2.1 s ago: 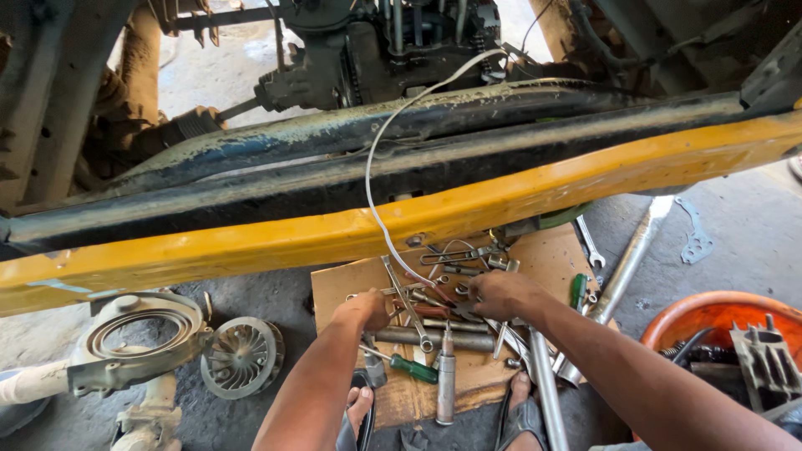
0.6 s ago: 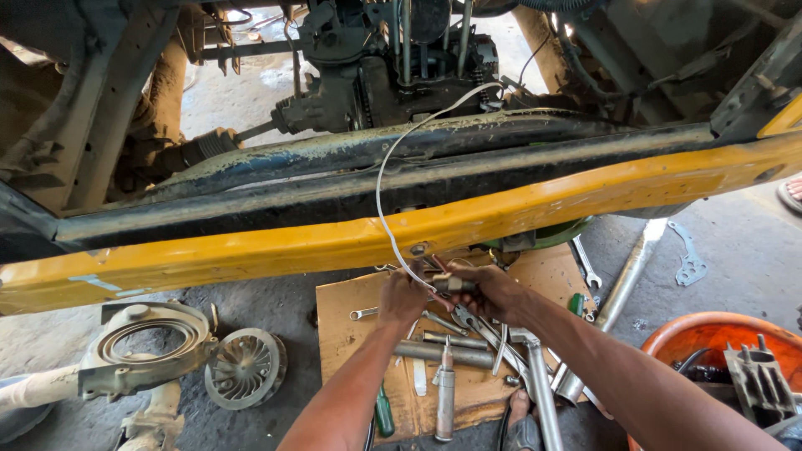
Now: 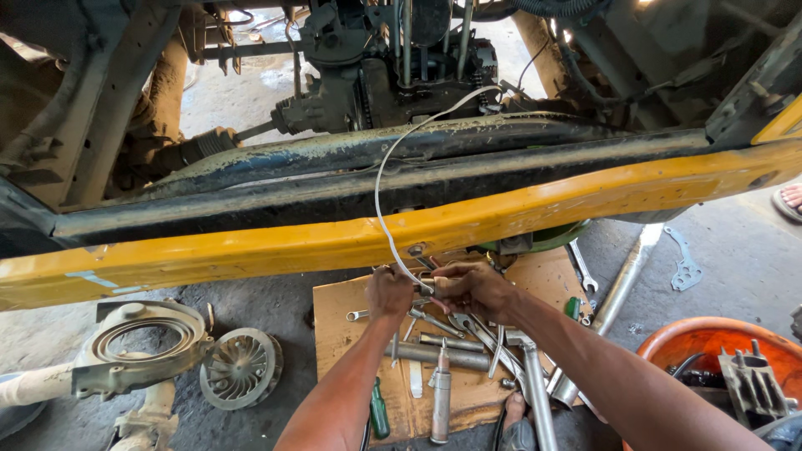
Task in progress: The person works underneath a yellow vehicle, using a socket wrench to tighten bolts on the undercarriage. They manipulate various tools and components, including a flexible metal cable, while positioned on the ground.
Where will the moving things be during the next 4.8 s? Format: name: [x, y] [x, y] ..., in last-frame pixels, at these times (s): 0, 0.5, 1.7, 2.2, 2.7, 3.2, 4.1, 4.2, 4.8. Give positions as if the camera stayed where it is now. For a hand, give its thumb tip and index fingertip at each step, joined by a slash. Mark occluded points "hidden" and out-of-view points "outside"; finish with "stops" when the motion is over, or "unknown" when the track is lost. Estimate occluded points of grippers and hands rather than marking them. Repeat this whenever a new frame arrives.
left hand: [397, 262]/[401, 278] [396, 264]/[401, 279] [397, 264]/[399, 278] [402, 265]/[398, 265] [390, 261]/[396, 274] [397, 265]/[402, 272] [388, 267]/[395, 275] [388, 265]/[398, 279] [379, 263]/[379, 279]
right hand: [451, 281]/[439, 276] [462, 285]/[447, 275] [461, 260]/[449, 263] [443, 269]/[440, 288] [447, 271]/[433, 268] [468, 269]/[451, 262] [446, 279]/[438, 267] [448, 277]/[441, 264] [444, 271]/[441, 272]

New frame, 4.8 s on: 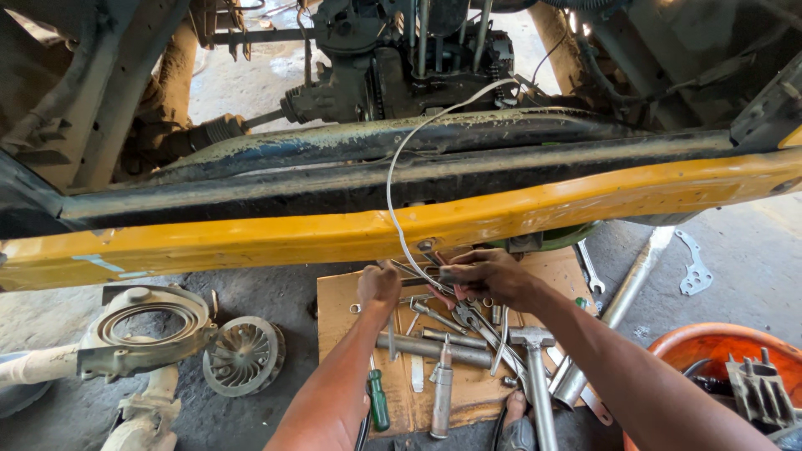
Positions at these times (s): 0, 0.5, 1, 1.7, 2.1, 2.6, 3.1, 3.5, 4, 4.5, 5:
metal puller tool with sliding T-handle: [434, 278] [433, 277] [434, 279] [427, 288] [430, 287] [426, 285] [430, 278] [428, 279] [421, 267] [466, 295] [472, 290]
left hand: [386, 259]/[385, 275] [395, 258]/[400, 269] [385, 257]/[389, 271] [382, 257]/[387, 282] [384, 255]/[385, 279] [382, 256]/[380, 276] [381, 253]/[393, 282] [385, 253]/[394, 286] [371, 255]/[385, 280] [444, 261]/[453, 288] [451, 259]/[447, 306]
right hand: [453, 270]/[449, 270] [443, 267]/[444, 284] [464, 266]/[469, 305] [504, 380]/[507, 373] [503, 376]/[504, 369] [489, 320]/[488, 316] [473, 268]/[463, 266] [465, 275]/[462, 270] [452, 265]/[447, 269] [489, 286]/[493, 314] [516, 284]/[525, 299]

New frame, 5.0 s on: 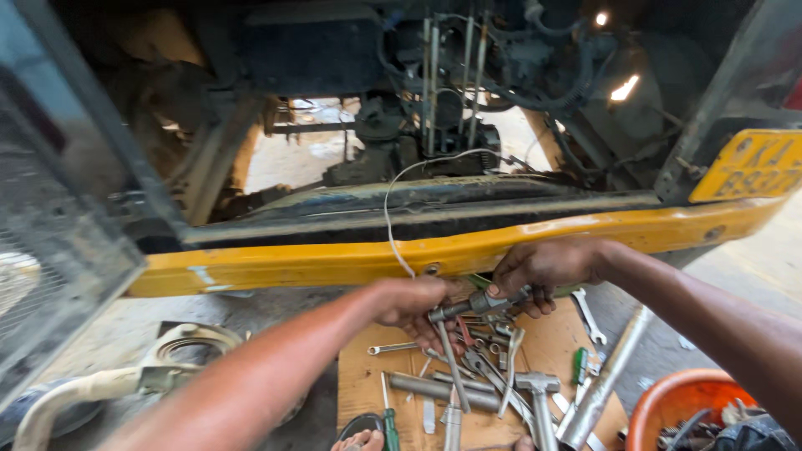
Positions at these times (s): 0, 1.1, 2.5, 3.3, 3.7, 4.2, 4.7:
metal puller tool with sliding T-handle: [466, 307] [319, 110] [345, 184] stops
left hand: [452, 289]/[450, 327] [292, 97]/[304, 106] [331, 194]/[331, 197] [337, 193]/[335, 192] [336, 193]/[336, 190] [338, 192]/[340, 184] [337, 191]/[339, 184]
right hand: [493, 293]/[502, 309] [323, 117]/[348, 127] [360, 192]/[362, 177] [370, 190]/[369, 178] [368, 190]/[369, 175] [368, 190]/[361, 179] [367, 191]/[361, 178]

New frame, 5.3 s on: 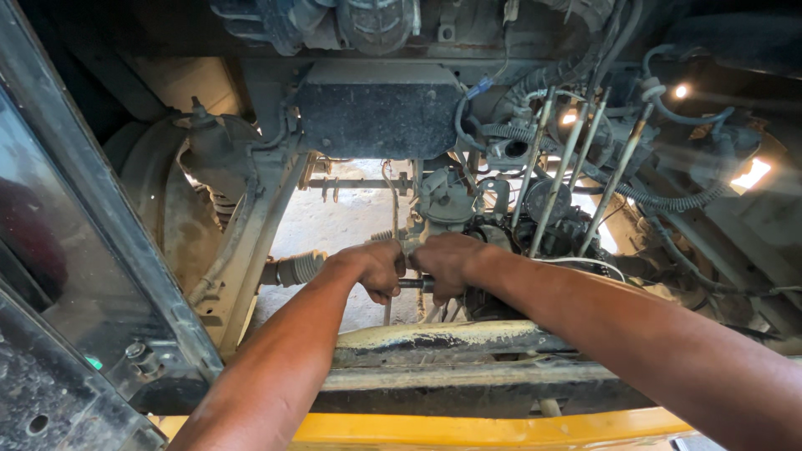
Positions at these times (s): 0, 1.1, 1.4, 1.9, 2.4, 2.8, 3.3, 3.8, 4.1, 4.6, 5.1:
metal puller tool with sliding T-handle: [412, 284] [412, 285] [413, 284] [415, 285] [413, 285] [415, 285] [412, 285] [411, 284] [413, 284] [431, 286] [432, 286]
left hand: [397, 292]/[399, 278] [394, 295]/[393, 288] [393, 294]/[393, 288] [392, 297]/[388, 292] [393, 296]/[393, 287] [393, 296]/[391, 291] [393, 296]/[392, 289] [391, 293]/[391, 287] [392, 293]/[390, 289] [427, 305]/[417, 269] [452, 286]/[440, 283]
right hand: [439, 304]/[428, 273] [434, 300]/[417, 273] [439, 296]/[412, 272] [441, 302]/[416, 268] [441, 301]/[418, 274] [440, 289]/[430, 281] [440, 299]/[428, 276] [440, 298]/[428, 275] [439, 295]/[419, 258] [446, 209]/[437, 191] [433, 217]/[431, 193]

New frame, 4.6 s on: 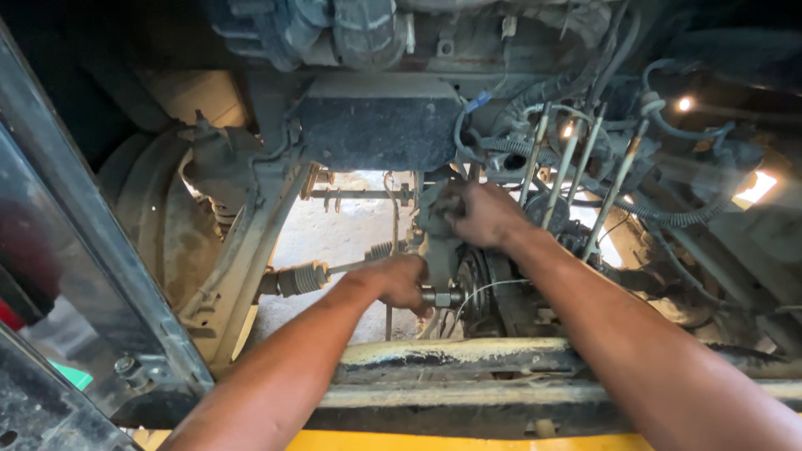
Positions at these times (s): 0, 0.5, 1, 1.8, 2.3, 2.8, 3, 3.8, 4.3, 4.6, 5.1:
left hand: [429, 316]/[420, 279] [454, 297]/[443, 294] [458, 292]/[446, 290] [456, 298]/[437, 290] [456, 295]/[442, 293] [453, 302]/[436, 292] [448, 288]/[442, 294] [452, 287]/[444, 293] [448, 280]/[446, 290] [452, 299]/[436, 290] [446, 288]/[438, 285]
right hand: [448, 220]/[439, 202] [435, 228]/[433, 204] [438, 229]/[436, 209] [438, 237]/[434, 213] [438, 236]/[434, 214] [438, 235]/[432, 215] [438, 236]/[433, 216] [432, 239]/[430, 217] stops

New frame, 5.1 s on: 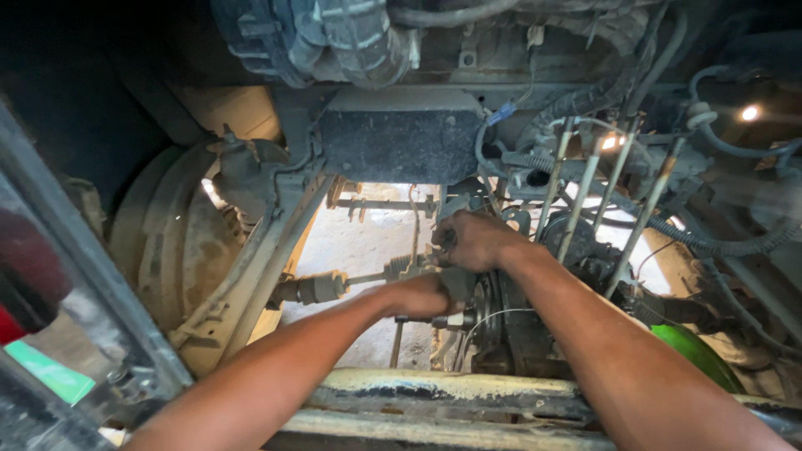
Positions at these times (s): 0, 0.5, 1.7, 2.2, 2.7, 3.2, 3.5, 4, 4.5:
metal puller tool with sliding T-handle: [439, 321] [439, 319] [435, 315] [435, 316] [443, 315] [449, 317] [453, 312] [451, 318] [444, 314]
left hand: [455, 307]/[448, 302] [459, 306]/[450, 303] [453, 299]/[453, 320] [451, 301]/[440, 311] [440, 342]/[430, 327] [439, 349]/[438, 320] [435, 334]/[431, 320] [436, 331]/[430, 324] [435, 353]/[435, 346]
right hand: [437, 262]/[441, 237] [439, 267]/[438, 246] [436, 276]/[436, 247] [439, 272]/[433, 253] [436, 279]/[436, 250] [432, 281]/[433, 256] stops

